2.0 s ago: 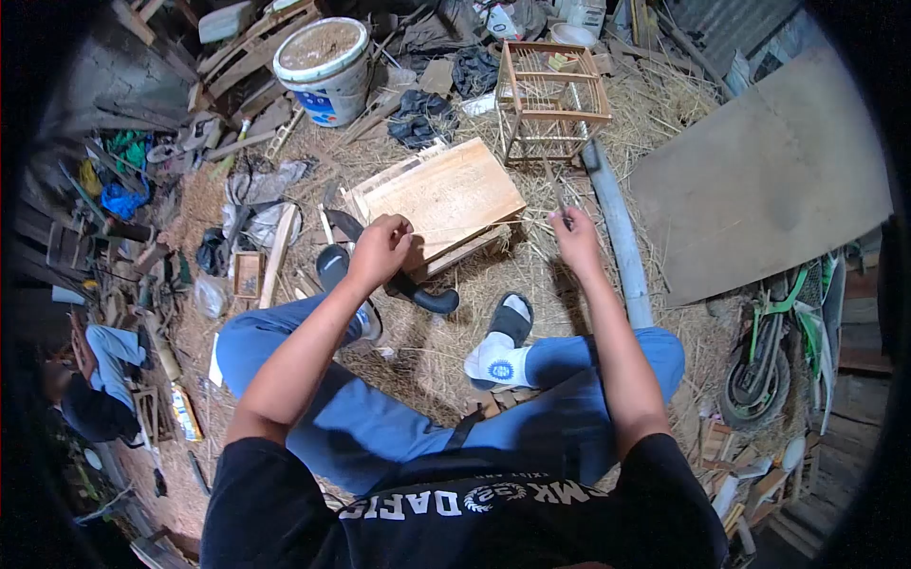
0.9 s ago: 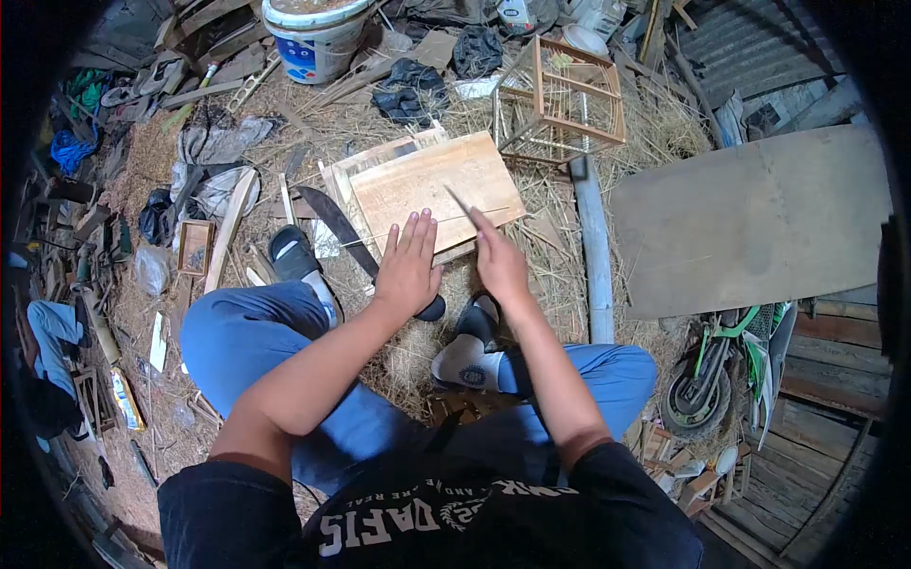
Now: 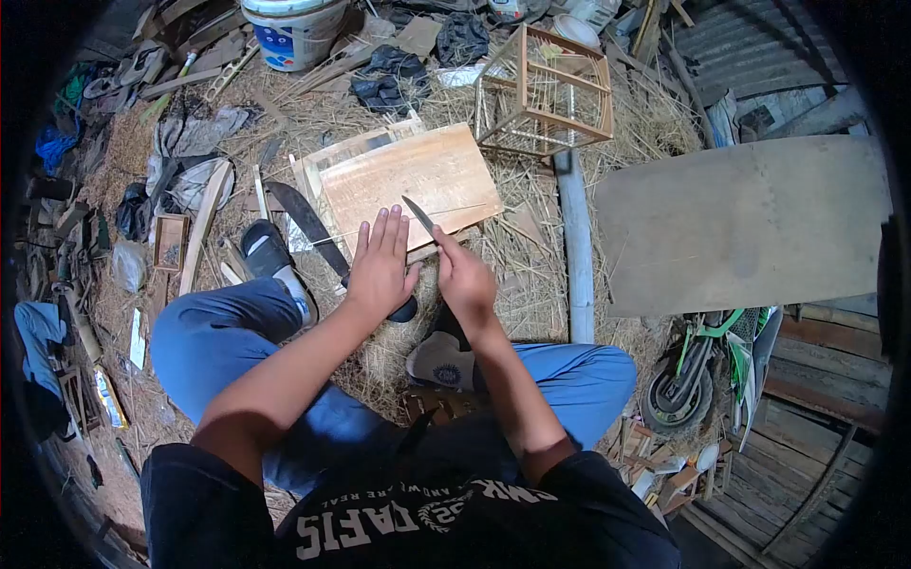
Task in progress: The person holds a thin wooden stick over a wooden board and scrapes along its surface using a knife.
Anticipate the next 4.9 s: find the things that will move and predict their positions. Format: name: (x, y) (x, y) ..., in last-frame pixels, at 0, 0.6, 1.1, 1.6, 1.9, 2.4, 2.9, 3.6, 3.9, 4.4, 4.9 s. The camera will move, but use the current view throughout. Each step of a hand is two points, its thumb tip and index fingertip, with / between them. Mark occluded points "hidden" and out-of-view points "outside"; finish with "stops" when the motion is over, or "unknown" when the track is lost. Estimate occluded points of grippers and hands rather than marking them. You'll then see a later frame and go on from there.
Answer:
small knife with black handle: (426, 220) (464, 208) (449, 217) (479, 212) (439, 216) (429, 215) (425, 214) (422, 210) (422, 210) (422, 213) (435, 210)
right hand: (445, 250)/(440, 229) (466, 243)/(465, 220) (474, 246)/(473, 227) (493, 243)/(493, 223) (454, 247)/(452, 228) (447, 247)/(445, 229) (443, 245)/(439, 227) (439, 238)/(435, 217) (439, 239)/(436, 217) (437, 242)/(436, 221) (447, 238)/(446, 218)

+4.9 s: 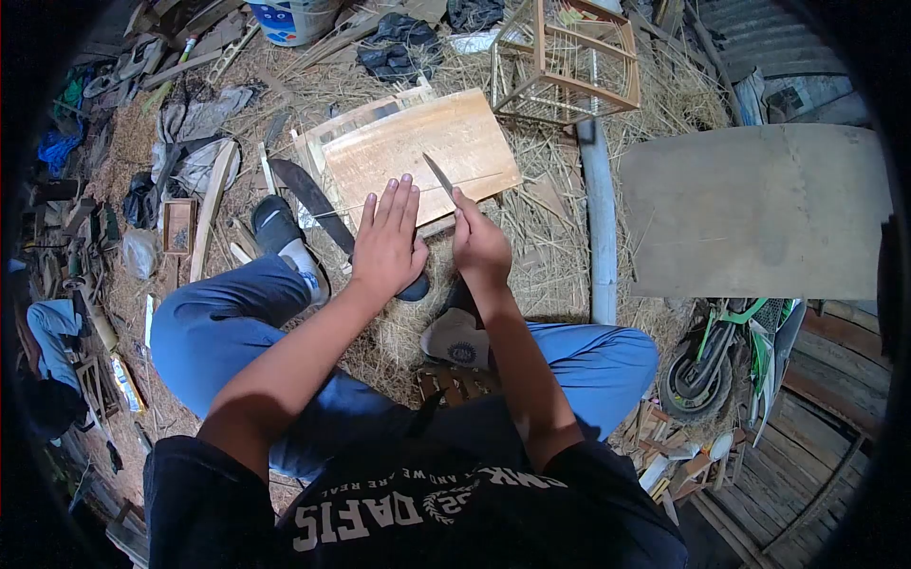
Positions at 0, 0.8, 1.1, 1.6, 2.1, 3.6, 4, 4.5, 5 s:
small knife with black handle: (446, 182) (439, 190) (465, 186) (480, 182) (486, 184) (488, 157) (543, 204) (630, 233) (649, 241)
thin wooden stick: (417, 192) (420, 192) (420, 192) (418, 192) hidden (420, 193) (457, 215) (527, 242) (536, 269)
right hand: (460, 213)/(458, 191) (462, 224)/(457, 204) (480, 217)/(478, 196) (493, 215)/(492, 193) (499, 219)/(498, 199) (503, 181)/(506, 174) (547, 218)/(550, 211) (604, 259)/(598, 246) (616, 249)/(609, 249)

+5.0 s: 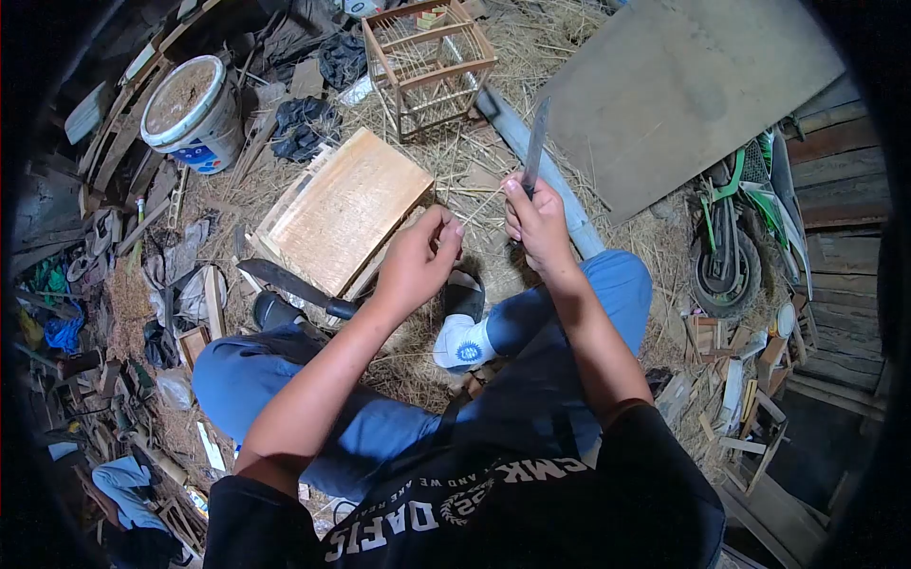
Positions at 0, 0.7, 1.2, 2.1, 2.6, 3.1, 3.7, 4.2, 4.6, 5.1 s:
small knife with black handle: (534, 156) (468, 196) (455, 210) (457, 205) (470, 192) (490, 179) (500, 157) (489, 162) (447, 212) (458, 199)
thin wooden stick: (447, 238) (444, 236) (444, 240) (442, 235) (440, 250) (437, 255) (435, 282) (430, 291) (425, 287) (423, 283)
left hand: (455, 228)/(450, 235) (460, 217)/(468, 220) (454, 218)/(468, 224) (454, 212)/(463, 219) (454, 221)/(459, 233) (452, 220)/(458, 234) (461, 238)/(465, 249) (463, 232)/(467, 240) (455, 220)/(458, 226) (456, 220)/(459, 231)
right hand: (508, 182)/(504, 185) (480, 211)/(486, 208) (471, 223)/(479, 219) (479, 212)/(489, 210) (477, 210)/(491, 207) (501, 190)/(504, 191) (491, 184)/(487, 187) (481, 190)/(478, 201) (467, 224)/(475, 222) (474, 211)/(484, 209)

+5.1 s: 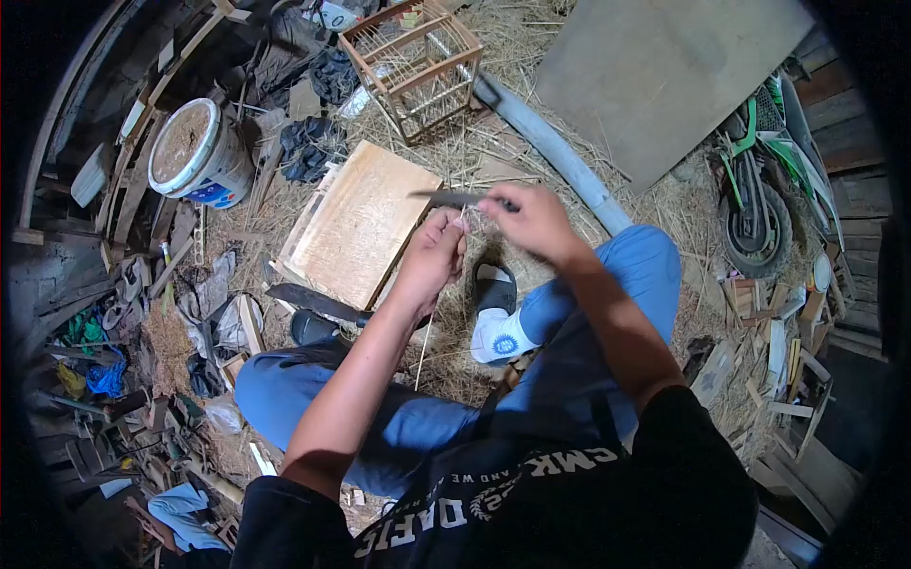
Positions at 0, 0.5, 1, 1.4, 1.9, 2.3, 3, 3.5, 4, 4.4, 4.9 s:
small knife with black handle: (463, 199) (488, 172) (456, 206) (476, 186) (455, 210) (457, 206) (459, 205) (486, 173) (476, 183) (488, 168) (488, 169)
right hand: (480, 209)/(491, 204) (490, 194)/(499, 189) (474, 215)/(485, 210) (486, 205)/(495, 205) (476, 218)/(489, 214) (479, 217)/(488, 214) (474, 217)/(490, 212) (489, 185)/(500, 186) (485, 195)/(496, 193) (497, 185)/(508, 184) (499, 181)/(510, 181)

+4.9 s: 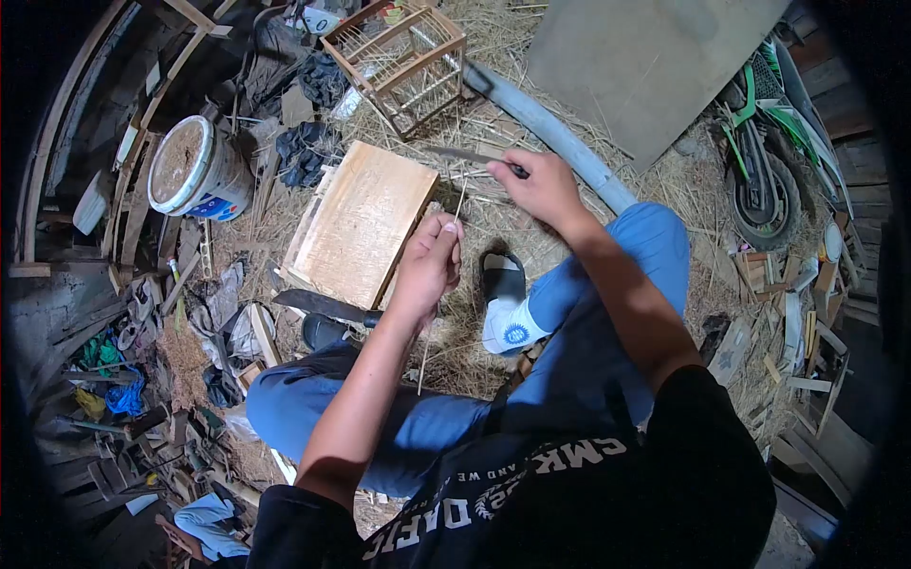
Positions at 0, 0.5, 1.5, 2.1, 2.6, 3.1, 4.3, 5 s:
small knife with black handle: (480, 158) (480, 157) (467, 167) (452, 200) (448, 194) (445, 205) (444, 211) (478, 155)
thin wooden stick: (437, 289) (435, 287) (429, 282) (431, 283) (425, 282) (427, 282) (426, 280) (399, 212)
left hand: (453, 223)/(460, 235) (452, 224)/(460, 237) (449, 223)/(457, 234) (448, 222)/(457, 232) (444, 220)/(453, 232) (445, 224)/(453, 235) (445, 221)/(453, 230) (344, 189)/(352, 188)
right hand: (491, 169)/(504, 168) (490, 173)/(499, 172) (482, 184)/(494, 182) (471, 206)/(485, 203) (464, 203)/(477, 200) (466, 209)/(481, 205) (463, 210)/(476, 205) (483, 168)/(486, 193)

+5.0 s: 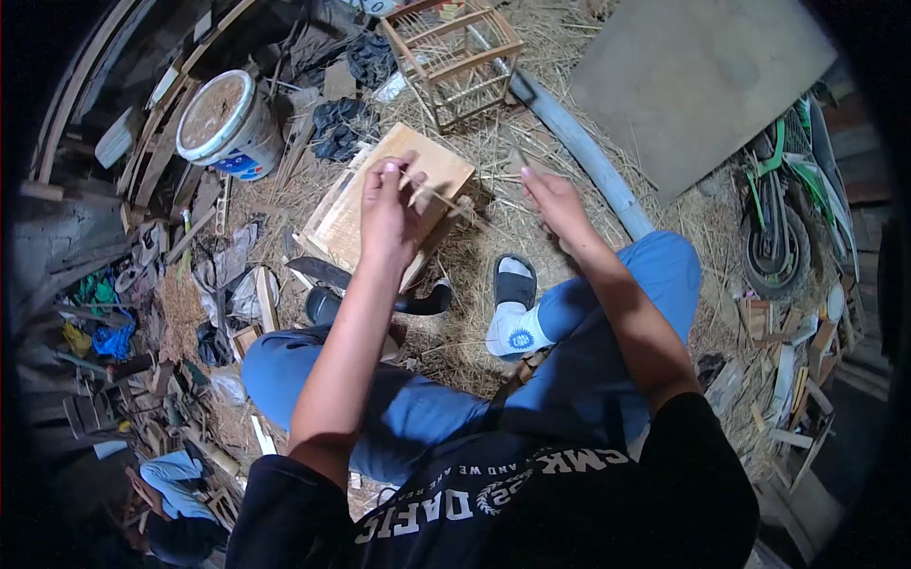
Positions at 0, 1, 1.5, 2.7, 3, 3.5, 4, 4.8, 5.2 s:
small knife with black handle: (521, 156) (537, 146) (477, 133) (456, 166) (462, 165) (452, 172) (439, 178) (416, 188) (432, 173)
thin wooden stick: (438, 195) (395, 171) (399, 193) (381, 215) stops
left hand: (389, 162)/(397, 163) (324, 175)/(331, 171) (376, 242)/(355, 210) (397, 261)/(374, 216) (397, 260)/(375, 216) unknown
right hand: (524, 170)/(522, 194) (526, 177)/(525, 186) (472, 149)/(493, 151) (462, 178)/(473, 194) (470, 179)/(479, 196) (460, 184)/(471, 201) (447, 191)/(462, 207) (440, 205)/(430, 191) (457, 185)/(450, 173)

